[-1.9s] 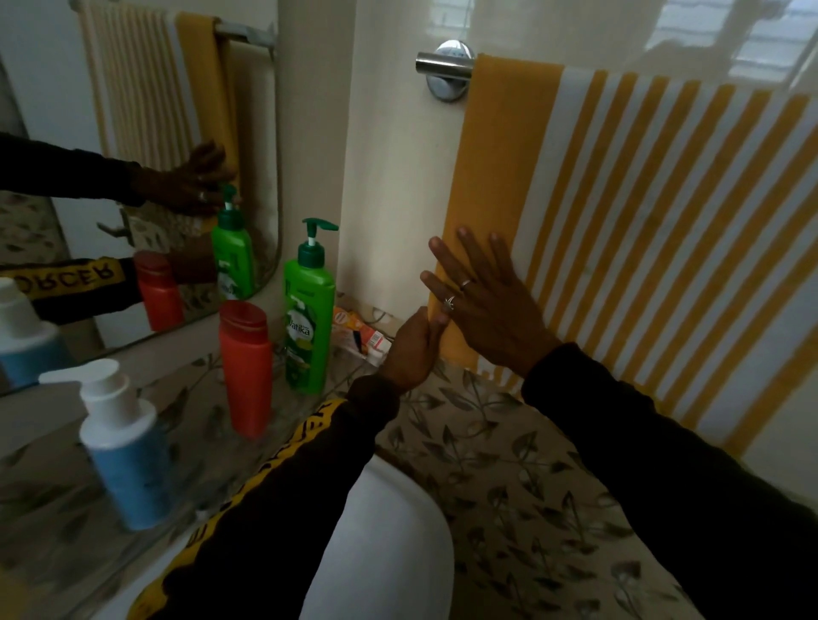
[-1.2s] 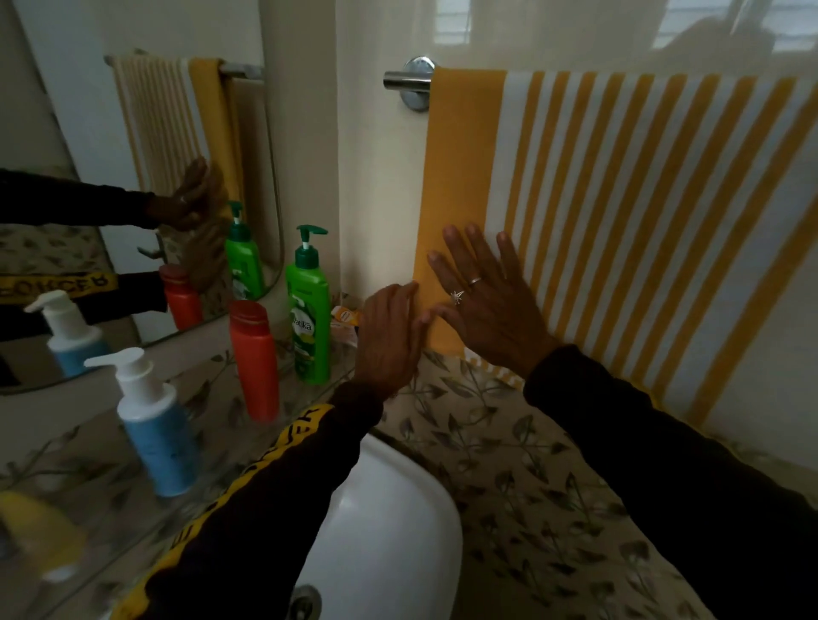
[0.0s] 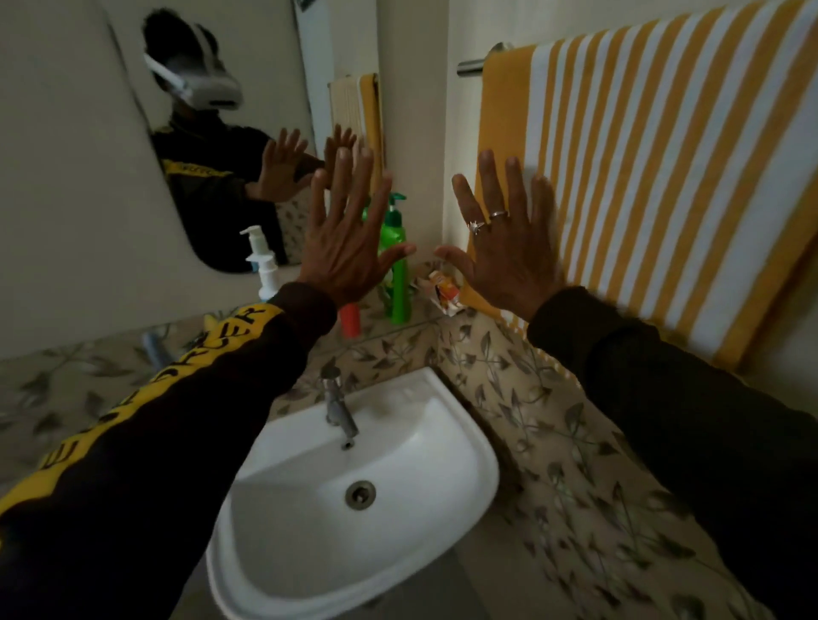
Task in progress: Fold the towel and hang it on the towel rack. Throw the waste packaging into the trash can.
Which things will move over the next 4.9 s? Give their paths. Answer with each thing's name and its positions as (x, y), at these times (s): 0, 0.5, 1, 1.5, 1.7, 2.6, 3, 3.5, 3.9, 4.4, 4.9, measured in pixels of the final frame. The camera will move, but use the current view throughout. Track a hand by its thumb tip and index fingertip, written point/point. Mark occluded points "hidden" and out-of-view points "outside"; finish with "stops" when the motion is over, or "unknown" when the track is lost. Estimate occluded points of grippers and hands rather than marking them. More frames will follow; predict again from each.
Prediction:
left hand: (412, 241)/(382, 170) (339, 248)/(287, 167) (276, 248)/(215, 171) (300, 258)/(244, 193) (320, 269)/(268, 204) (364, 248)/(324, 196) (422, 284)/(403, 242) (452, 298)/(438, 268) (461, 304)/(446, 287) (445, 291)/(436, 303) (443, 284)/(448, 307)
right hand: (440, 243)/(464, 175) (357, 243)/(384, 164) (301, 247)/(320, 171) (316, 252)/(325, 188) (331, 256)/(335, 193) (383, 236)/(394, 188) (423, 234)/(433, 204) (455, 240)/(455, 249) (455, 251)/(457, 266) (456, 257)/(457, 265) (449, 263)/(456, 287)

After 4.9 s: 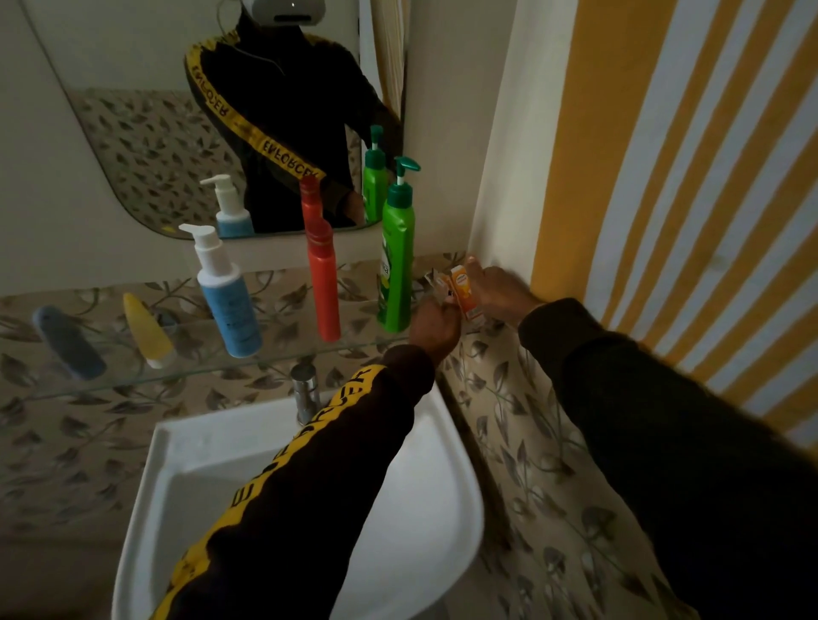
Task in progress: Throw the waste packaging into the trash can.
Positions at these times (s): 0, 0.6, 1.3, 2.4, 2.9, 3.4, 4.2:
orange and white plastic packaging: (459, 289) (454, 278) (456, 300) (419, 380) (341, 407) (182, 471) outside
left hand: (455, 296)/(457, 325) (458, 298)/(463, 303) (446, 328)/(451, 339) (413, 443)/(422, 451) (339, 474)/(346, 449) (151, 551)/(177, 530) outside
right hand: (470, 266)/(475, 297) (473, 243)/(468, 277) (486, 262)/(482, 295) (448, 395)/(441, 372) (394, 430)/(377, 418) (234, 503)/(222, 472) outside

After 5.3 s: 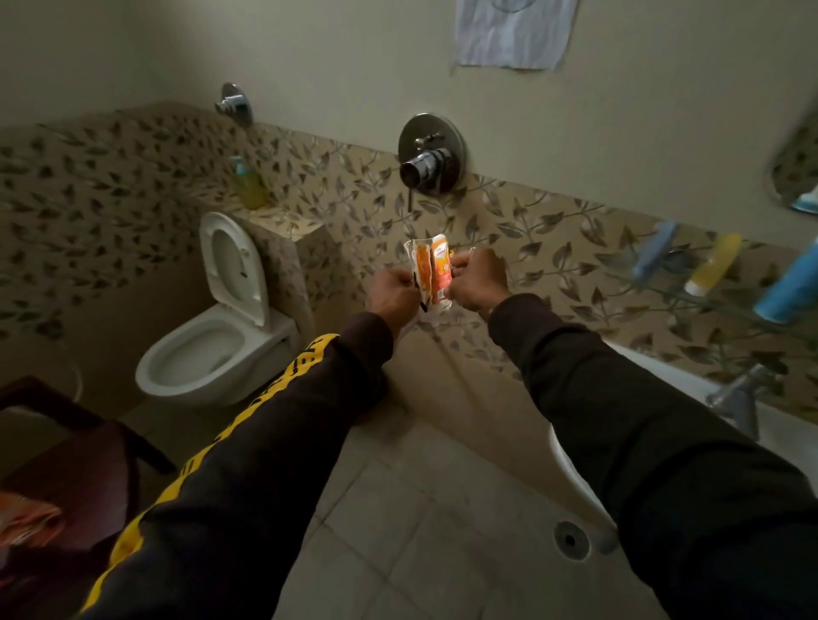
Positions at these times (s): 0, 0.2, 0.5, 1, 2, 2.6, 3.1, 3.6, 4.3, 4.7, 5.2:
orange and white plastic packaging: (431, 270) (401, 272) (369, 259) (334, 240) (301, 223) (313, 219) (316, 228) (325, 249) (336, 317) (344, 348) (348, 368)
left hand: (419, 299)/(426, 296) (395, 300)/(403, 294) (362, 283)/(371, 277) (325, 262)/(334, 257) (295, 234)/(300, 229) (309, 227)/(311, 222) (307, 238)/(312, 234) (315, 259)/(319, 258) (332, 318)/(331, 323) (338, 347)/(337, 353) (346, 366)/(344, 377)
right hand: (451, 292)/(442, 280) (425, 292)/(414, 284) (389, 275)/(380, 267) (354, 252)/(346, 244) (318, 235)/(314, 225) (327, 232)/(323, 223) (323, 240)/(328, 227) (327, 261)/(328, 250) (335, 325)/(336, 320) (342, 355)/(350, 352) (347, 377)/(351, 372)

